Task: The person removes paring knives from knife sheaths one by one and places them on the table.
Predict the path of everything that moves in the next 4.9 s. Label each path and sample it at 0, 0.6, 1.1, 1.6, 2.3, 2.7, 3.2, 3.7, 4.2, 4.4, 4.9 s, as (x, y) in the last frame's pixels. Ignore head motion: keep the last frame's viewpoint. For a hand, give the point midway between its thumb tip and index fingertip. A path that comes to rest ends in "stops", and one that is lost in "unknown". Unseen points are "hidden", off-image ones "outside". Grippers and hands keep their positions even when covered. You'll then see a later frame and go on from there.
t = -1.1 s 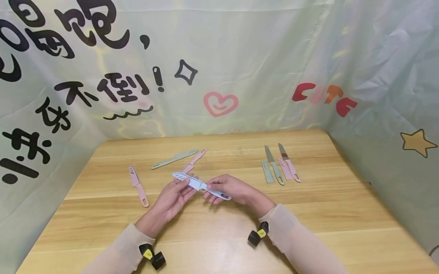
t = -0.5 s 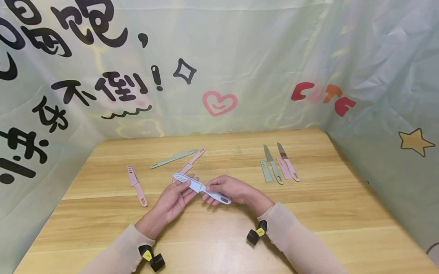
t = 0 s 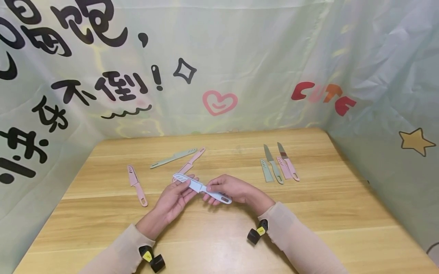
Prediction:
blue-handled paring knife: (209, 193) (210, 192) (211, 192) (212, 192) (214, 189) (216, 188) (219, 187) (223, 181) (226, 177) (227, 174) (232, 171)
blue knife sheath: (188, 182) (187, 181) (186, 180) (184, 179) (181, 177) (177, 176) (175, 174) (173, 172) (177, 174) (181, 175) (187, 175)
left hand: (193, 179) (192, 179) (190, 178) (188, 177) (185, 175) (183, 173) (180, 171) (177, 170) (182, 172) (185, 173) (193, 174)
right hand: (209, 193) (210, 193) (212, 193) (213, 193) (217, 192) (220, 192) (223, 191) (227, 185) (230, 181) (231, 178) (235, 175)

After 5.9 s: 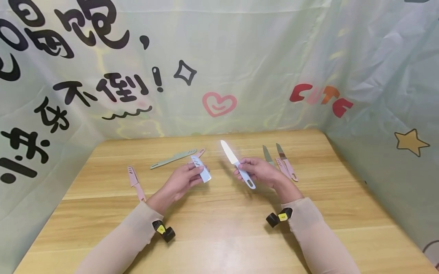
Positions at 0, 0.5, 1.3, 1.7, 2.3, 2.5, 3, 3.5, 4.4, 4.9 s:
blue-handled paring knife: (238, 164) (242, 162) (246, 160) (249, 159) (251, 158) (252, 157) (253, 158) (255, 158) (256, 160) (255, 162)
blue knife sheath: (201, 168) (206, 164) (212, 161) (215, 160) (223, 160) (225, 160) (232, 159) (236, 161) (243, 163) (245, 165)
left hand: (206, 167) (209, 160) (216, 159) (219, 159) (227, 161) (231, 160) (237, 160) (241, 161) (246, 163) (249, 166)
right hand: (241, 168) (246, 165) (249, 162) (252, 160) (254, 159) (255, 159) (256, 160) (258, 160) stops

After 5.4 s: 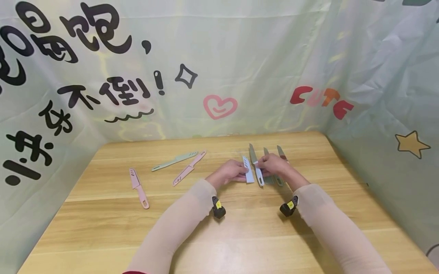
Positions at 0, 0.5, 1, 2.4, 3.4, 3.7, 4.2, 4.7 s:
left hand: (252, 170) (254, 173) (255, 174) (252, 176) (245, 171) (240, 170) (227, 167) (213, 169)
right hand: (261, 167) (261, 168) (260, 168) (263, 167) (263, 163) (260, 163) (250, 161) (242, 163)

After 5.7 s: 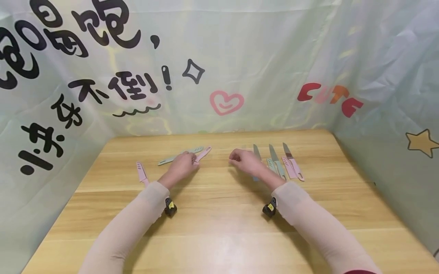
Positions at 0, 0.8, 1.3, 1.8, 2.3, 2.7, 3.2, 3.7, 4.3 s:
pink-handled paring knife: (199, 158) (197, 158) (199, 160) (199, 160) (200, 162) (199, 163) (198, 165) stops
left hand: (201, 163) (197, 166) (197, 166) (198, 166) (197, 168) (196, 169) (194, 168) (194, 169) (192, 166)
right hand: (233, 161) (220, 159) (214, 160) (213, 161) (215, 162) (215, 163) (213, 164) (208, 168) (207, 172)

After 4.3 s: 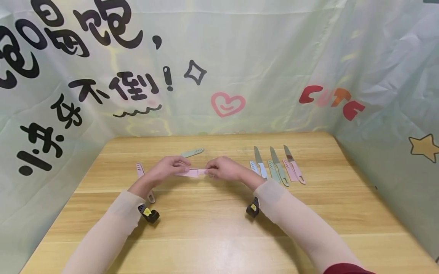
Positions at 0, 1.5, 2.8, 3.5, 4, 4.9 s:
pink-handled paring knife: (202, 172) (201, 174) (201, 187) (201, 187) stops
pink knife sheath: (189, 173) (183, 169) (184, 179) stops
left hand: (192, 167) (186, 165) (186, 173) stops
right hand: (208, 174) (205, 176) (201, 189) (201, 189) (202, 190) (205, 190)

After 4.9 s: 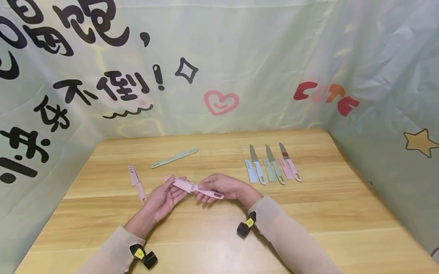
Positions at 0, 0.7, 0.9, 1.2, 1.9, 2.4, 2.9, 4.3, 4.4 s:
pink-handled paring knife: (200, 190) (200, 190) (201, 190) (202, 190) (203, 190) (205, 190) (207, 189) (211, 187) (212, 187)
pink knife sheath: (180, 183) (179, 183) (179, 183) (179, 183) (179, 184) (179, 183) (177, 182) (172, 179) (171, 179)
left hand: (180, 178) (180, 178) (180, 178) (180, 178) (180, 177) (179, 177) (177, 176) (172, 174) (172, 174)
right hand: (200, 191) (202, 192) (203, 193) (204, 193) (206, 193) (208, 193) (211, 192) (216, 190) (217, 190)

